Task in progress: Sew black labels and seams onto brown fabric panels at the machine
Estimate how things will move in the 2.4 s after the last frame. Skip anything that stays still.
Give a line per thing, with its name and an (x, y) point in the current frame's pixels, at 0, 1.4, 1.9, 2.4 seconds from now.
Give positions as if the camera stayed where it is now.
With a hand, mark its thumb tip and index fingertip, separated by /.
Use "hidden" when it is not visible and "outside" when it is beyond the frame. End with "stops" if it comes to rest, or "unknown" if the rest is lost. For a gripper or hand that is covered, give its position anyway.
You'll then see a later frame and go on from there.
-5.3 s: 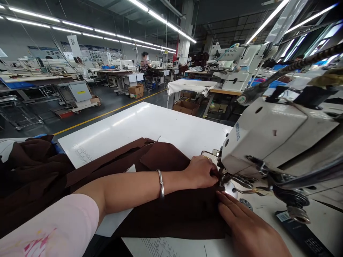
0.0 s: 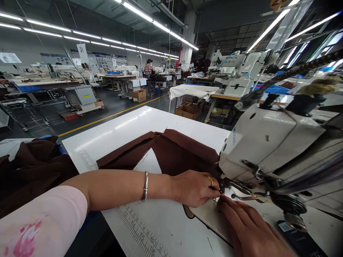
brown fabric panel with white patch: (169, 161) (165, 157) (157, 124) (139, 178)
left hand: (212, 195)/(219, 196) (196, 167)/(202, 159) (154, 110)/(161, 113) (91, 146)/(97, 151)

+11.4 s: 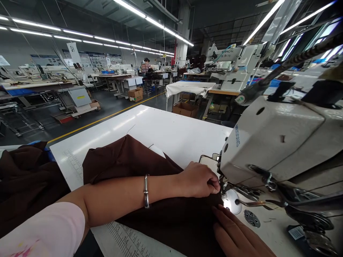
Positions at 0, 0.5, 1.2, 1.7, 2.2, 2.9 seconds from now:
brown fabric panel with white patch: (158, 200) (160, 204) (158, 205) (145, 192) (147, 185) (145, 182)
left hand: (216, 189)/(218, 191) (218, 188)/(218, 183) (217, 185)/(220, 175) (206, 238)/(223, 224) (208, 231)/(225, 231) (212, 221)/(211, 222)

